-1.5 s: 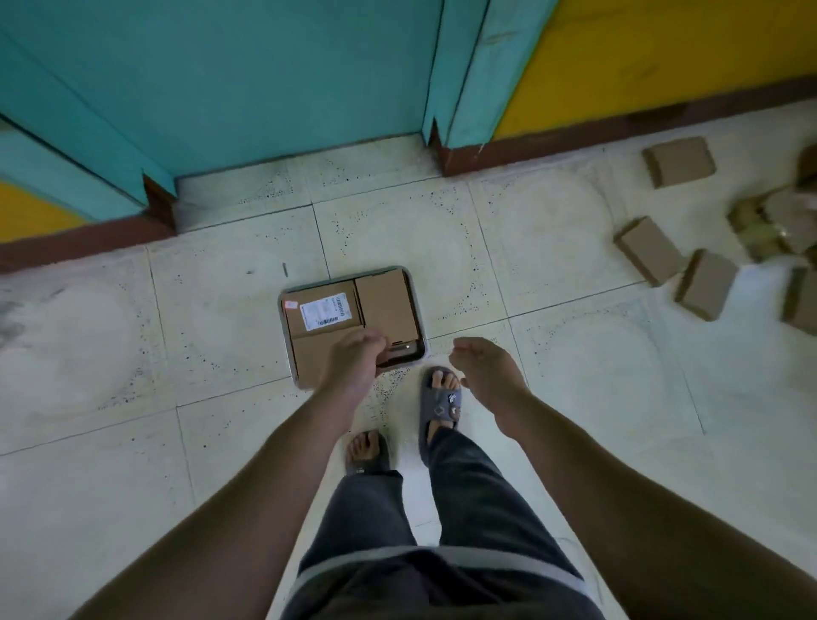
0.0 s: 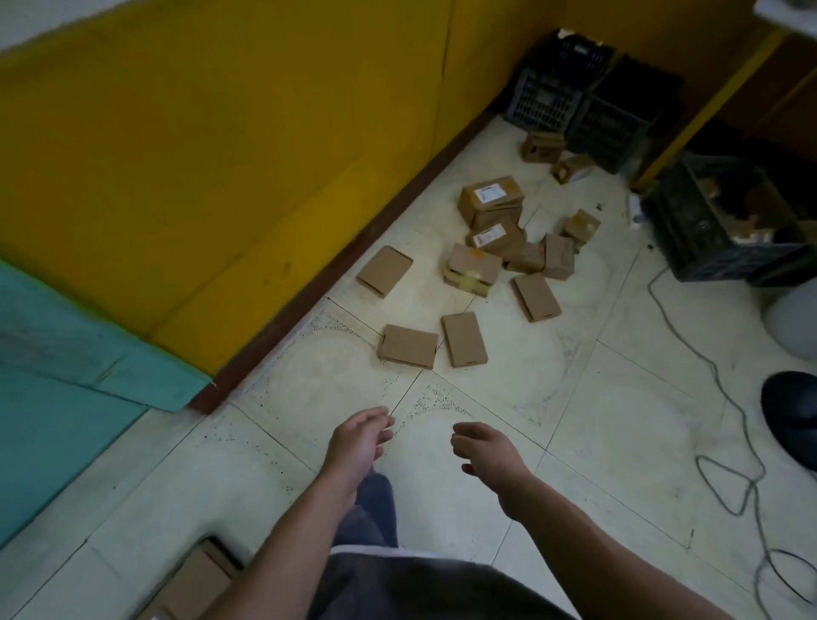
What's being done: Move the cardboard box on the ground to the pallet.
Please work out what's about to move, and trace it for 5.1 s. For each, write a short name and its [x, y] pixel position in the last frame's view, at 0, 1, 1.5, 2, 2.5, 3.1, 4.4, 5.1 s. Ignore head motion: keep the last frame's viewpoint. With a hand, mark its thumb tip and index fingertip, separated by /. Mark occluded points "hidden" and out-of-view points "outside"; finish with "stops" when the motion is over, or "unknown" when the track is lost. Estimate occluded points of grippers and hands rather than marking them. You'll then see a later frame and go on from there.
flat brown cardboard box: [407, 345] [407, 345] [407, 345] [410, 346] [418, 328] [416, 245] [307, 491] outside
left hand: [380, 412]/[388, 404] [408, 306]/[411, 307] [395, 338]/[392, 337] [390, 343]/[392, 341] [391, 329]/[390, 324] [375, 251]/[371, 246] outside outside
right hand: [455, 438]/[453, 423] [459, 323]/[456, 324] [436, 352]/[440, 352] [435, 354]/[434, 352] [447, 334]/[446, 330] [459, 243]/[457, 237] [372, 423]/[353, 421] outside

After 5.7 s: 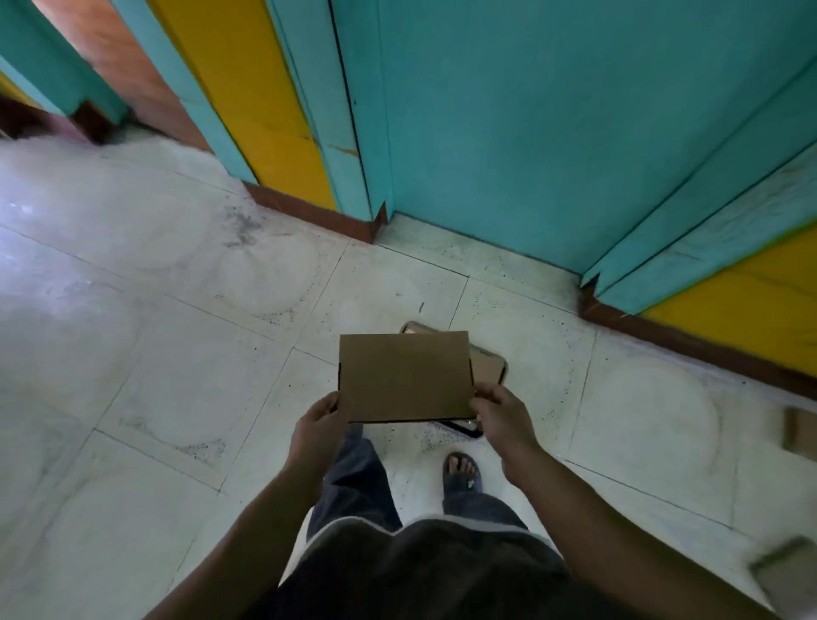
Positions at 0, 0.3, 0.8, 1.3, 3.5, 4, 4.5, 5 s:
flat brown cardboard box: [406, 376] [393, 355] [405, 363] [433, 344] stops
left hand: [349, 409]/[361, 402] [329, 352]/[338, 345] [363, 351]/[376, 343] [401, 341]/[411, 336] [405, 323]/[419, 324] [532, 415]/[549, 420] outside outside
right hand: [473, 397]/[470, 379] [435, 380]/[440, 368] [439, 386]/[432, 371] [452, 369]/[454, 362] [463, 380]/[457, 380] [569, 540]/[579, 522] outside outside

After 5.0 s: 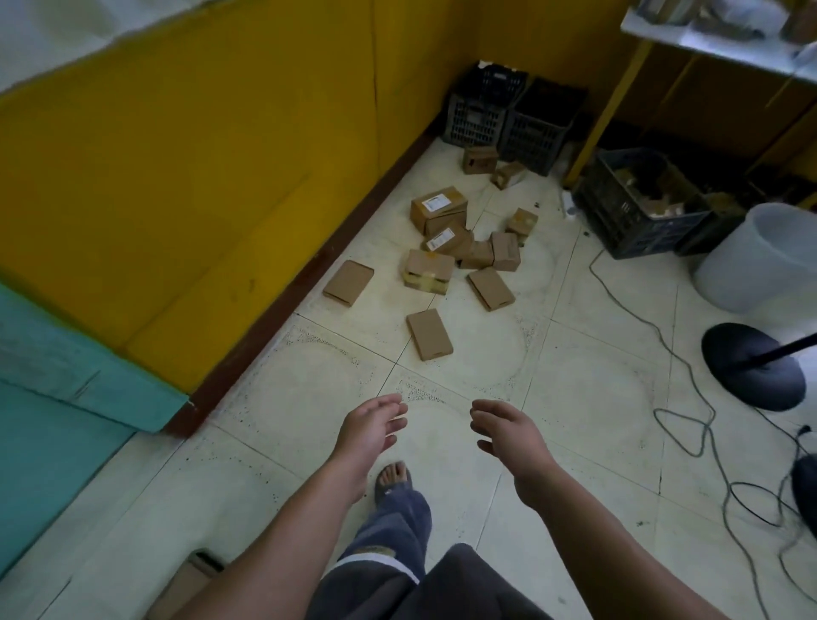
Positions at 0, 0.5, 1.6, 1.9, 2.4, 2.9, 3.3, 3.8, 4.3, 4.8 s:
flat brown cardboard box: [430, 334] [430, 334] [430, 334] [429, 331] [430, 333] [433, 307] [426, 246] [419, 231] [356, 357] [238, 580]
left hand: [393, 405]/[404, 396] [418, 282]/[425, 280] [418, 314]/[419, 314] [421, 330]/[413, 334] [425, 335]/[419, 339] [423, 310]/[417, 305] [418, 250]/[410, 243] [432, 249]/[414, 249] [396, 400]/[373, 395] outside
right hand: [477, 415]/[471, 403] [494, 291]/[490, 291] [455, 312]/[453, 315] [445, 328]/[447, 330] [448, 332]/[443, 331] [457, 301]/[451, 297] [457, 240]/[451, 237] [457, 210]/[445, 206] [397, 321]/[381, 319] [291, 510]/[271, 512]

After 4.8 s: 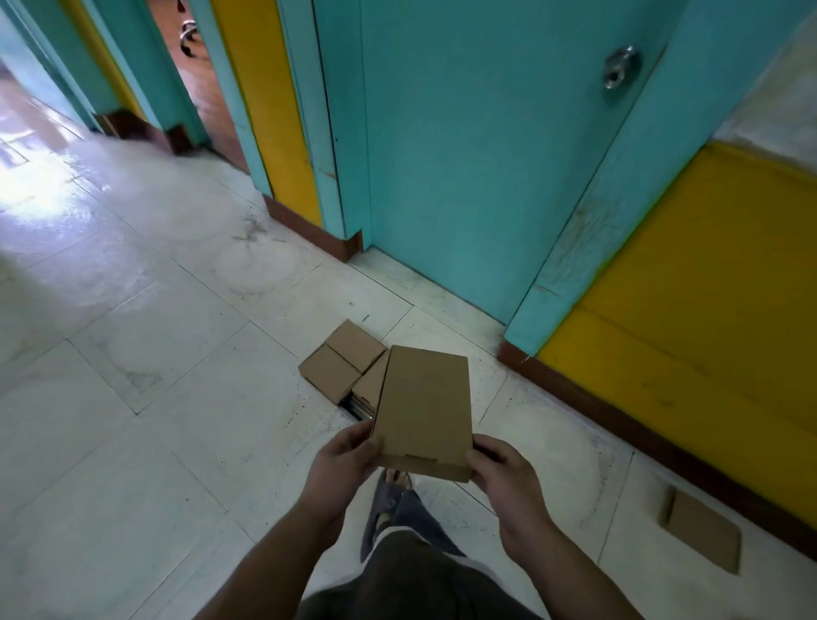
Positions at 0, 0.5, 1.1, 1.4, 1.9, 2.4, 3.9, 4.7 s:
flat brown cardboard box: [425, 410] [359, 321] [360, 339] [375, 367] [386, 377] stops
left hand: [375, 442]/[381, 423] [312, 324]/[318, 311] [316, 333]/[330, 330] [339, 363]/[346, 362] [355, 375]/[356, 379] [350, 374]/[353, 373] [392, 352]/[401, 357] outside
right hand: [468, 451]/[467, 434] [378, 339]/[380, 330] [357, 348]/[362, 345] [374, 376]/[378, 370] [379, 392]/[382, 385] [374, 392]/[381, 389] [379, 448]/[396, 446] outside

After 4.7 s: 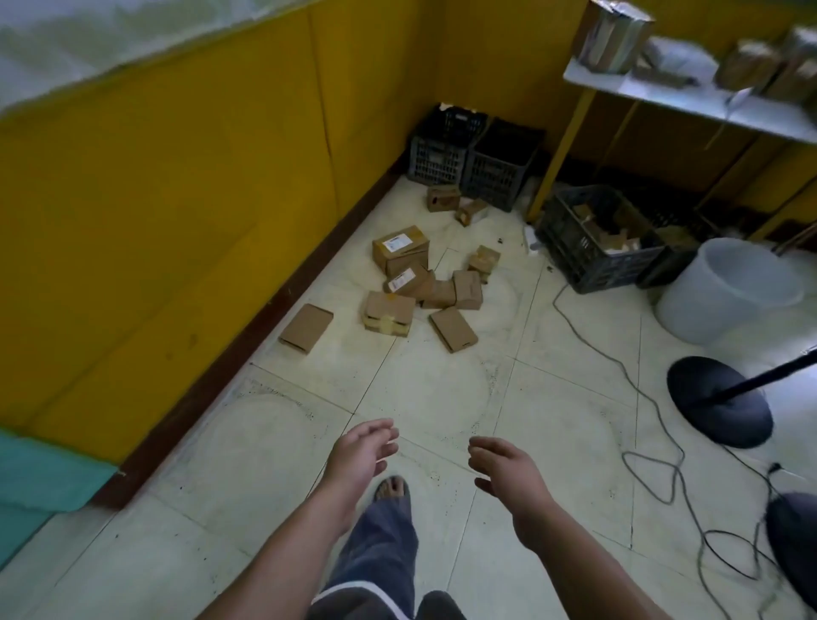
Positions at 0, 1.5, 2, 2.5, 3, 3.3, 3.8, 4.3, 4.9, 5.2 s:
flat brown cardboard box: [453, 329] [453, 329] [453, 326] [455, 333] [462, 300] [457, 258] [436, 214] [415, 262] [382, 436] [303, 570]
left hand: [384, 431]/[396, 421] [451, 279]/[451, 282] [454, 322]/[445, 328] [456, 328]/[454, 328] [460, 294]/[453, 296] [456, 253]/[446, 254] [460, 201]/[444, 208] [468, 246]/[453, 246] [470, 443]/[450, 434] [396, 584]/[358, 604]
right hand: [475, 453]/[467, 440] [492, 274]/[490, 279] [473, 318]/[474, 322] [479, 327]/[476, 331] [487, 286]/[481, 288] [490, 242]/[479, 236] [478, 186]/[471, 181] [454, 215]/[449, 213] [427, 368]/[412, 377] [348, 482]/[332, 494]

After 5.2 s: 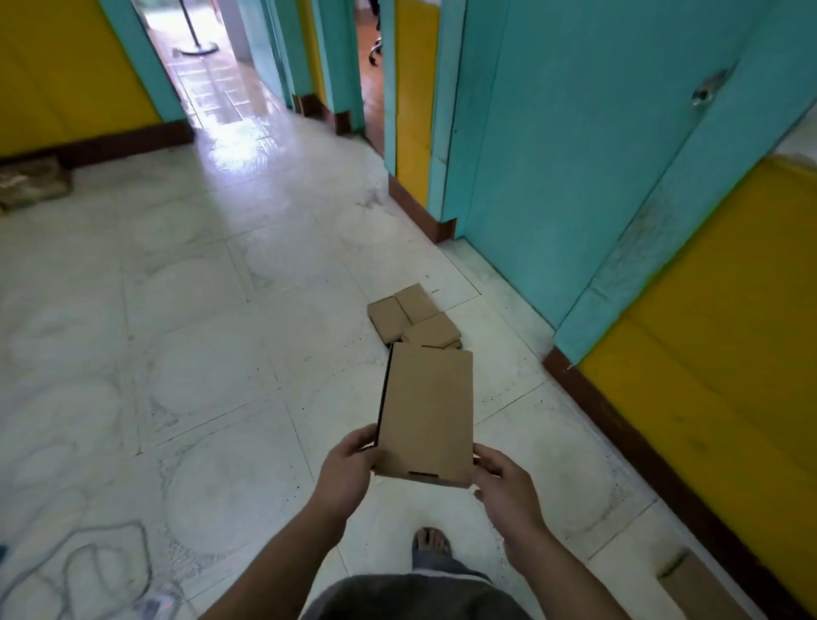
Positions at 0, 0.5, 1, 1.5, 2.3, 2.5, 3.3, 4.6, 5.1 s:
flat brown cardboard box: [426, 413] [320, 275] [302, 217] [347, 192] [378, 218] [384, 244] [407, 288] [402, 282] [402, 282]
left hand: [378, 453]/[386, 425] [289, 307]/[293, 285] [265, 215]/[279, 205] [321, 179]/[324, 179] [355, 219]/[366, 218] [360, 244]/[369, 243] [387, 286]/[398, 285] [388, 238]/[394, 242] [387, 191]/[394, 197]
right hand: [466, 462]/[463, 444] [349, 313]/[349, 301] [348, 220]/[362, 227] [378, 209]/[386, 215] [385, 245]/[386, 243] [389, 271]/[389, 269] [401, 313]/[400, 311] [394, 259]/[393, 263] [364, 220]/[374, 228]

